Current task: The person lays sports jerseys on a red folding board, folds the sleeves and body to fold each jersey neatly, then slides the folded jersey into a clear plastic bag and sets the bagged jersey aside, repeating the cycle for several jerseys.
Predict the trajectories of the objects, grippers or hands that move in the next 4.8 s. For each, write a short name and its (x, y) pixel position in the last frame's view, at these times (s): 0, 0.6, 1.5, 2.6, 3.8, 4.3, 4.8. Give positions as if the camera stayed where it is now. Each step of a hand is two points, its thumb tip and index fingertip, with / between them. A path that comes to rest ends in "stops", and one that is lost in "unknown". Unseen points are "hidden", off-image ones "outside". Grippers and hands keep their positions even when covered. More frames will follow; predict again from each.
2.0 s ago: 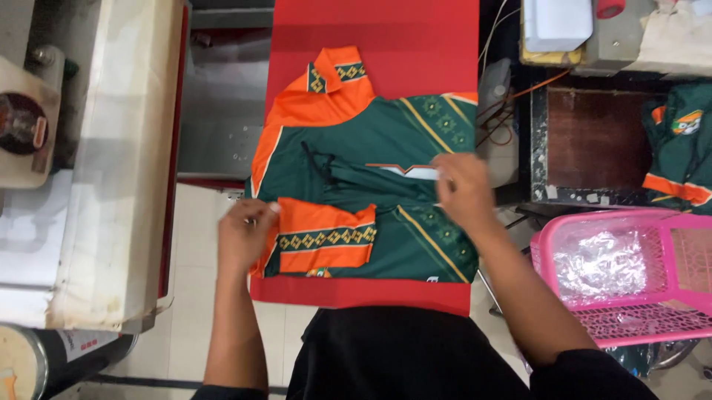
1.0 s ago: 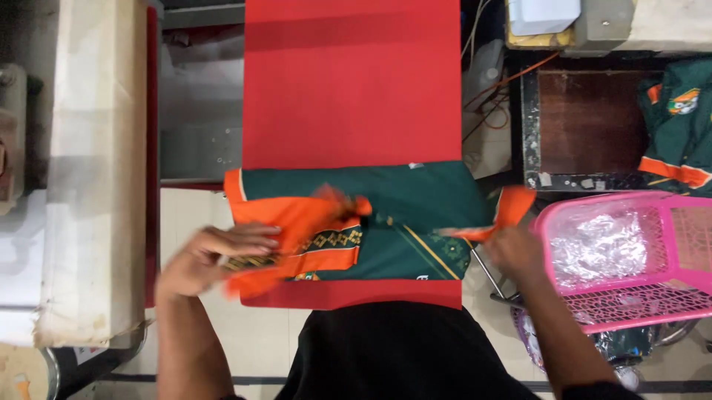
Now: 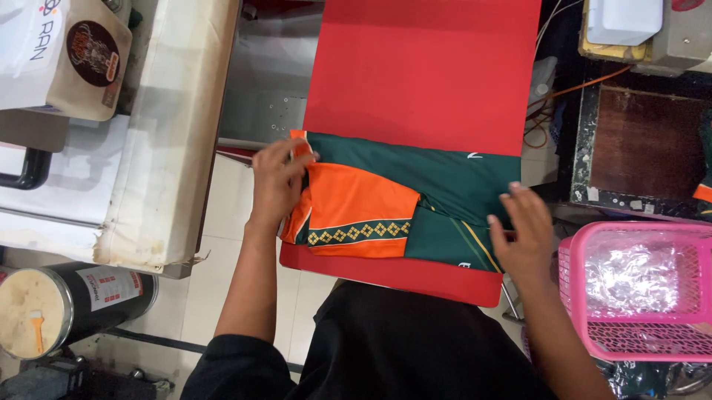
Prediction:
green and orange jersey: (403, 203) (402, 198) (376, 209) (360, 204) (375, 201) (372, 192) (390, 191)
left hand: (297, 172)/(312, 159) (310, 242)/(338, 219) (379, 203)/(369, 160) (473, 276)/(481, 224) (417, 243)/(422, 196) (480, 263)/(498, 216) (423, 217)/(434, 178)
right hand: (494, 216)/(504, 194) (401, 240)/(391, 228) (395, 194)/(418, 162) (456, 198)/(441, 186) (473, 211)/(482, 167) (541, 183)/(519, 159) (507, 190)/(509, 139)

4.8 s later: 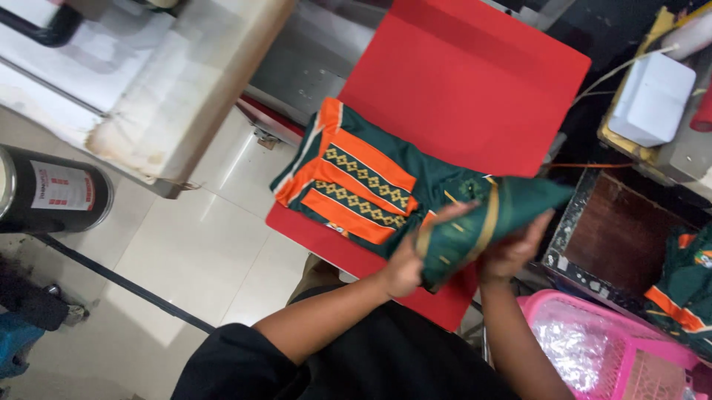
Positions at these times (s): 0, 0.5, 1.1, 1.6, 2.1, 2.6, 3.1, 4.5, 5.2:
green and orange jersey: (406, 206) (362, 178) (360, 174) (361, 179) (373, 182) (423, 159) (422, 172) (381, 169) (381, 169)
left hand: (434, 243)/(456, 209) (298, 194)/(317, 183) (331, 203)/(337, 200) (327, 213)/(333, 210) (331, 184)/(322, 167) (373, 221)/(393, 217) (429, 162)/(433, 125) outside/(429, 387) (416, 394)/(415, 376)
right hand: (521, 246)/(536, 197) (344, 150)/(352, 114) (377, 122)/(382, 119) (345, 127)/(349, 103) (376, 141)/(373, 124) (471, 239)/(473, 236) (425, 156)/(442, 124) (484, 358)/(501, 337) (535, 360)/(540, 358)

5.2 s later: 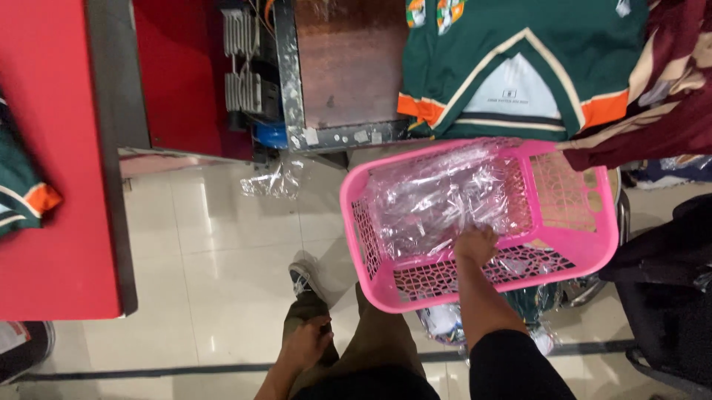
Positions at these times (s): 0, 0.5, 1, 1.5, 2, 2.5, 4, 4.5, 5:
clear plastic bag: (439, 206) (434, 211) (388, 247) (286, 265) (247, 275) (253, 311) (71, 179) (16, 112) (1, 111)
left hand: (336, 333)/(333, 315) (422, 250)/(394, 223) (314, 265)/(321, 249) (193, 347)/(211, 320) (169, 344)/(190, 316) (171, 335)/(188, 306) outside (76, 217)/(31, 170) (33, 178)/(29, 172)
right hand: (462, 222)/(473, 216) (423, 242)/(430, 229) (409, 280)/(427, 245) (346, 220)/(344, 221) (383, 248)/(396, 227) (430, 260)/(429, 216) (218, 197)/(230, 175) (148, 171)/(167, 159) (123, 171)/(131, 157)

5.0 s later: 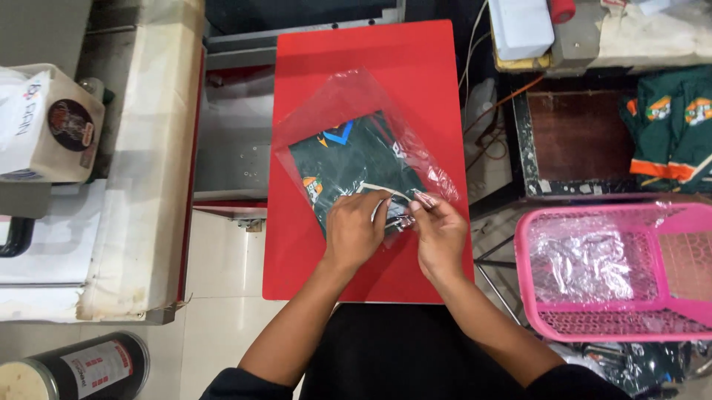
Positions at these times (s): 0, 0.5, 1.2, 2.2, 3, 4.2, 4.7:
green and orange jersey: (354, 176) (354, 176) (354, 176) (353, 172) (368, 228) (406, 253) (404, 226)
clear plastic bag: (365, 156) (365, 136) (365, 137) (361, 119) (361, 119) (362, 124) (365, 156)
left hand: (387, 200)/(387, 196) (328, 204)/(326, 196) (360, 206)/(367, 198) (344, 217)/(339, 217) (407, 285)/(408, 270) (341, 204)/(361, 185) (379, 258)/(389, 226)
right hand: (414, 203)/(417, 194) (413, 145)/(407, 133) (352, 207)/(333, 188) (403, 193)/(419, 156) (414, 312)/(388, 235) (477, 297)/(456, 255) (443, 274)/(438, 234)

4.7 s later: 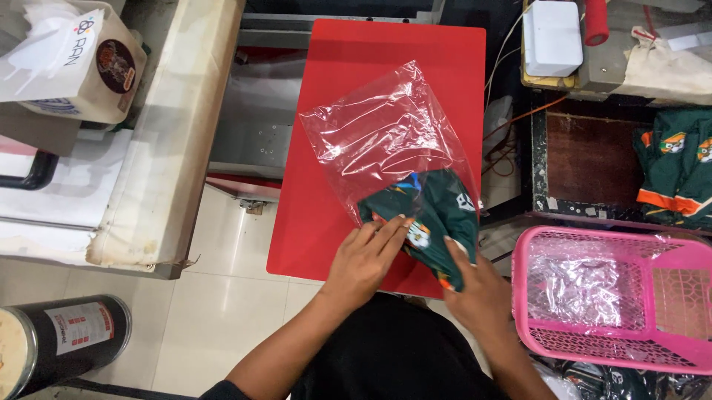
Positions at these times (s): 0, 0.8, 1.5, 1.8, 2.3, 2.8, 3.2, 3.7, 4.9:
green and orange jersey: (426, 220) (380, 134) (384, 122) (395, 108) (388, 124) (372, 142) stops
clear plastic bag: (389, 150) (390, 148) (391, 158) (393, 145) (390, 152) (387, 158) (386, 155) (388, 190) (387, 192)
left hand: (387, 251)/(403, 222) (394, 252)/(409, 225) (358, 205)/(355, 207) (379, 172)/(381, 172) (422, 205)/(415, 192) (368, 257)/(363, 269) (357, 262)/(355, 272) (324, 301)/(326, 309) (334, 296)/(338, 253)
right hand: (445, 278)/(446, 238) (378, 213)/(389, 172) (379, 193)/(385, 151) (398, 179)/(398, 141) (422, 213)/(399, 200) (470, 223)/(471, 223) (482, 219)/(479, 232) (482, 283)/(477, 287) (475, 258)/(456, 246)

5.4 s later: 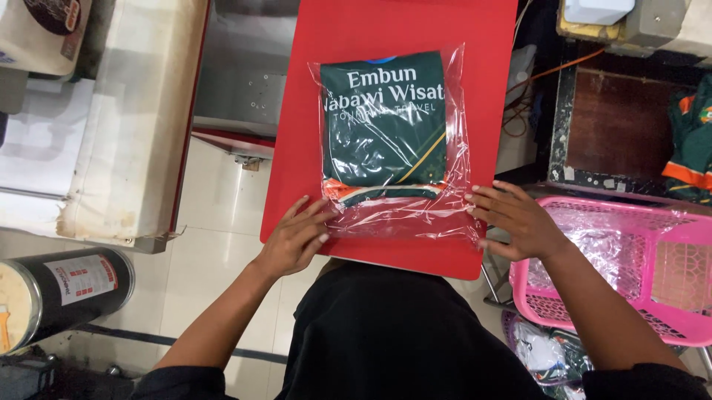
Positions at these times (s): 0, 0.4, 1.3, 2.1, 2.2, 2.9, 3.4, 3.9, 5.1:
green and orange jersey: (384, 127) (386, 125) (386, 126) (395, 190) (390, 190) (396, 196) (367, 197) (607, 320) hidden
clear plastic bag: (393, 144) (393, 125) (389, 126) (399, 186) (393, 187) (400, 194) (370, 195) (605, 317) hidden
left hand: (327, 234)/(326, 231) (316, 165)/(323, 175) (390, 196)/(394, 163) (411, 166)/(405, 124) (414, 181)/(407, 137) (417, 186)/(408, 144) (335, 215)/(301, 185) (572, 340)/(558, 293) (520, 332)/(512, 307)
right hand: (479, 242)/(470, 207) (474, 190)/(477, 178) (435, 143)/(438, 135) (442, 206)/(469, 167) (421, 200)/(441, 160) (423, 198)/(448, 161) (413, 201)/(449, 170) (617, 340)/(615, 324) outside

